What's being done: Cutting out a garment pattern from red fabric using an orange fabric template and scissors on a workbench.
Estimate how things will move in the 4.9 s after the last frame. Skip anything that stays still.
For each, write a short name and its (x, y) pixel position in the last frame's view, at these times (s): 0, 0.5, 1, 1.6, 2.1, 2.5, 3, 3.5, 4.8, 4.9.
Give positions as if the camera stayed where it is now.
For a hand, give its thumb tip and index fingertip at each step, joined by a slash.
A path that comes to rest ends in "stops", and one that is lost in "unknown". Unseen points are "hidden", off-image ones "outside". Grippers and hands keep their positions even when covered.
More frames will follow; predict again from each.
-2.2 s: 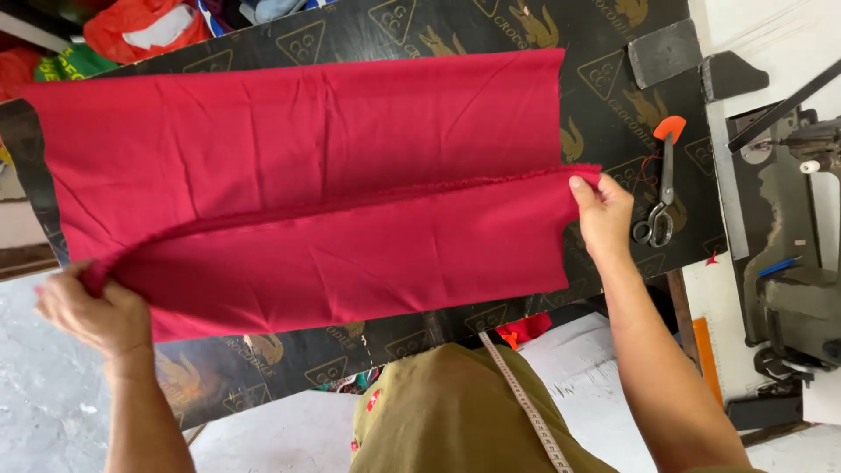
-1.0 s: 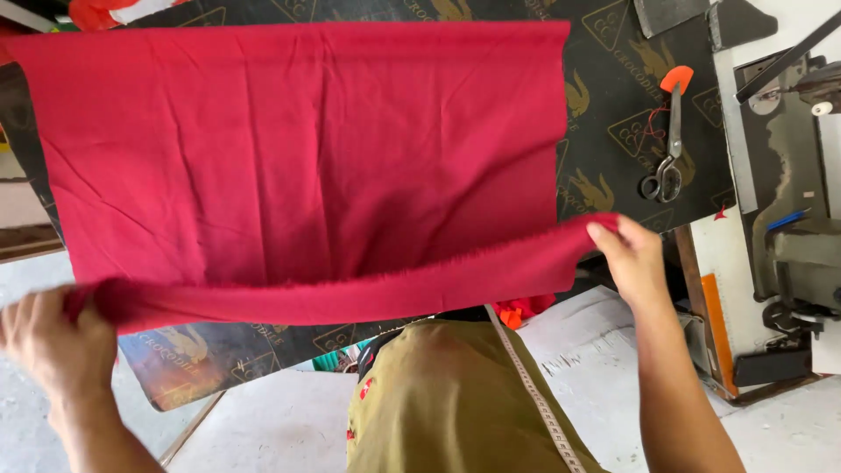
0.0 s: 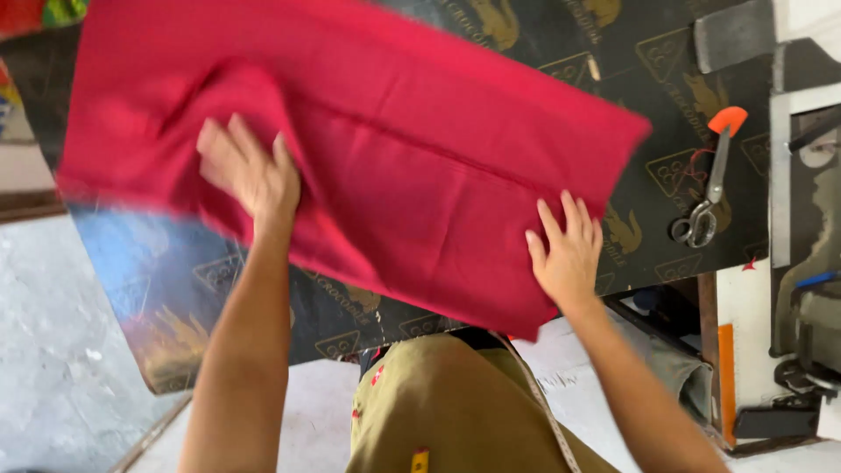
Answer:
red fabric: (361, 151) (389, 169) (399, 165) (387, 150) (385, 169) (398, 209) (398, 192) (396, 169) stops
left hand: (281, 135)/(232, 117) (339, 225)/(300, 201) (364, 319)/(327, 309) (288, 153)/(261, 126) (318, 290)/(293, 278) (331, 320)/(328, 326) (341, 322)/(329, 330) (330, 297)/(319, 306) (312, 262)/(305, 274) (313, 262)/(305, 274)
right hand: (528, 231)/(538, 202) (469, 291)/(488, 265) (483, 304)/(497, 305) (458, 275)/(471, 274) (449, 288)/(471, 290) (449, 302)/(465, 309) (466, 295)/(480, 311) (466, 290)/(476, 297) (467, 286)/(470, 287) (467, 286)/(470, 287)

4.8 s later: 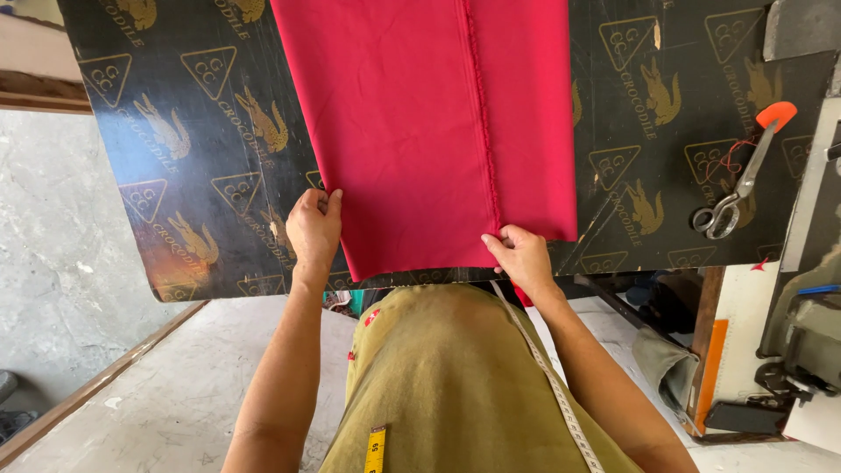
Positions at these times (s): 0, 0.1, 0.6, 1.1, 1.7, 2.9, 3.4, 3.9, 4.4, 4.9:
red fabric: (436, 112) (436, 112) (435, 112) (436, 111) (460, 115) (554, 211) (619, 163) (566, 190) (566, 178) (601, 154)
left hand: (339, 194)/(329, 205) (339, 194)/(329, 205) (339, 195)/(330, 205) (339, 194)/(329, 205) (405, 255)/(391, 264) (551, 378)/(560, 329) (388, 207)/(370, 200) (357, 297)/(357, 289) (492, 121)/(502, 104) outside
right hand: (488, 243)/(491, 245) (489, 243)/(491, 245) (488, 243)/(491, 246) (489, 242)/(491, 246) (558, 248)/(563, 247) unknown

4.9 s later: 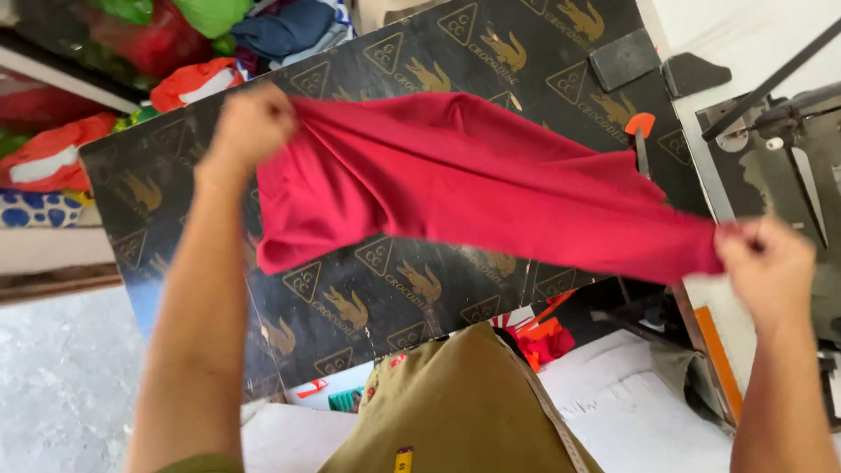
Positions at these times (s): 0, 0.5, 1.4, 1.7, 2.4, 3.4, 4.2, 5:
red fabric: (467, 181) (357, 166) (283, 209) (305, 186) (335, 214) (91, 353) (326, 221) (297, 209)
right hand: (729, 235)/(730, 244) (747, 218)/(737, 201) (462, 112)/(471, 77) (519, 92)/(532, 93) (367, 333)/(365, 303) (307, 419)/(296, 409) (522, 273)/(515, 270) (527, 268)/(526, 252)

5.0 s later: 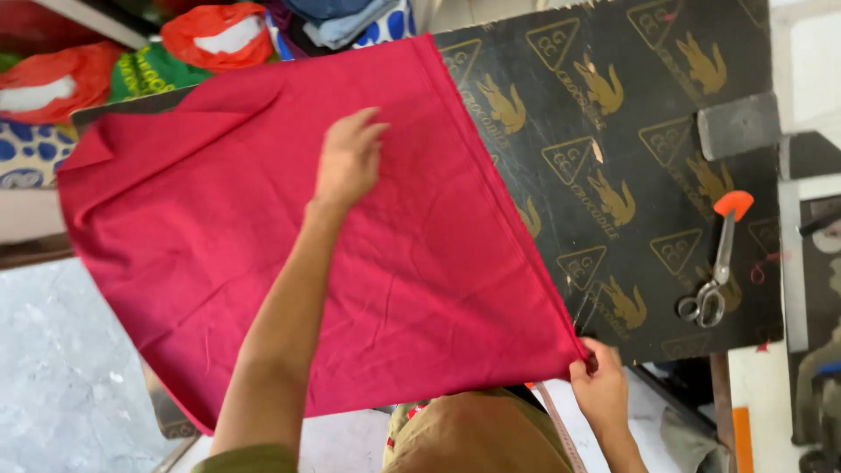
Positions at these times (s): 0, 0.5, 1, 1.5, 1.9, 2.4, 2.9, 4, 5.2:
red fabric: (328, 243) (388, 236) (434, 257) (464, 276) (426, 256) (410, 252) (405, 273) (406, 263) (390, 326)
left hand: (367, 144)/(377, 127) (436, 126)/(444, 120) (409, 117)/(422, 115) unknown
right hand: (579, 366)/(579, 344) (580, 368)/(599, 350) (541, 317)/(565, 282) (587, 383)/(592, 399) (599, 376)/(596, 378) (592, 373)/(600, 371) (616, 379)/(614, 370) (621, 387)/(612, 383) (631, 450)/(641, 458)

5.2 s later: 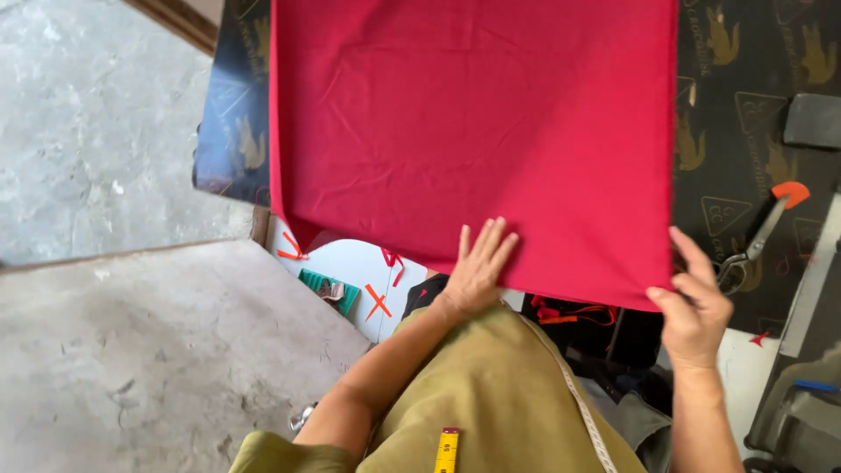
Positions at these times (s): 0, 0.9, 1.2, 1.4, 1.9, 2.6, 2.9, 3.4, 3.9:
red fabric: (473, 131) (444, 142) (450, 103) (452, 96) (444, 86) (441, 101) (439, 108) (416, 91) (429, 83)
left hand: (505, 292)/(515, 235) (241, 287)/(253, 266) (224, 182)/(234, 173) (251, 84)/(251, 87) (267, 63)/(264, 70) (276, 95)/(266, 120) (260, 143)/(258, 156) (260, 129)/(255, 146) (302, 95)/(282, 75)
right hand: (655, 291)/(660, 302) (640, 356)/(629, 364) (677, 252)/(663, 247) (685, 149)/(675, 155) (644, 130)/(641, 116) (622, 186)/(656, 172) (621, 229)/(646, 211) (625, 226)/(644, 212) (606, 231)/(625, 213)

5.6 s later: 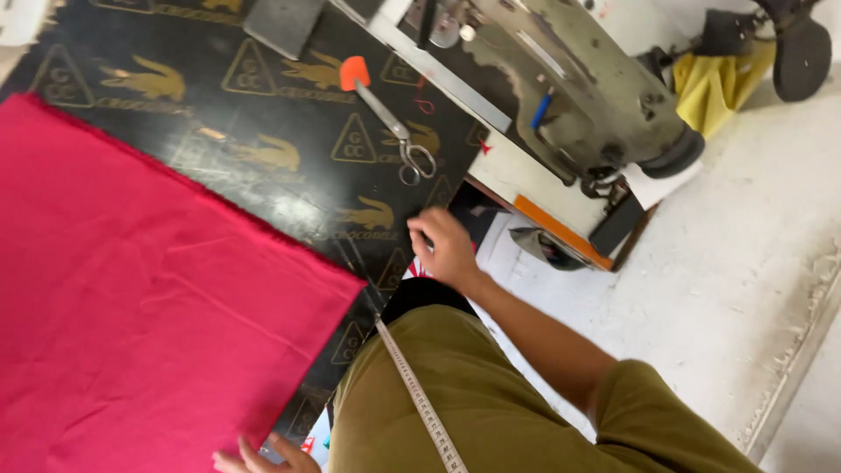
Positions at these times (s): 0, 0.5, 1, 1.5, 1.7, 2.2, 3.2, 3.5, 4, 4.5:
red fabric: (138, 309) (138, 309) (138, 309) (138, 309) (138, 309) (138, 309) (138, 309) (138, 309) (138, 309) (120, 340)
yellow and white measuring tape: (418, 394) (418, 394) outside (409, 437) (348, 401) (267, 367) (436, 390) (469, 459) stops
left hand: (274, 425)/(250, 426) (289, 416)/(288, 404) (387, 434)/(392, 406) (326, 406)/(324, 399) (316, 350)/(318, 349) (217, 275)/(195, 262) (275, 317)/(259, 295) (331, 334)/(314, 294) (343, 350)/(323, 336) outside
right hand: (419, 230)/(414, 225) (481, 350)/(480, 349) (418, 399)/(408, 394) (421, 366)/(405, 336) (354, 378)/(337, 346) (333, 349)/(335, 357) (443, 371)/(443, 358) (478, 391)/(481, 379) (412, 312)/(412, 300) (352, 289)/(358, 285)

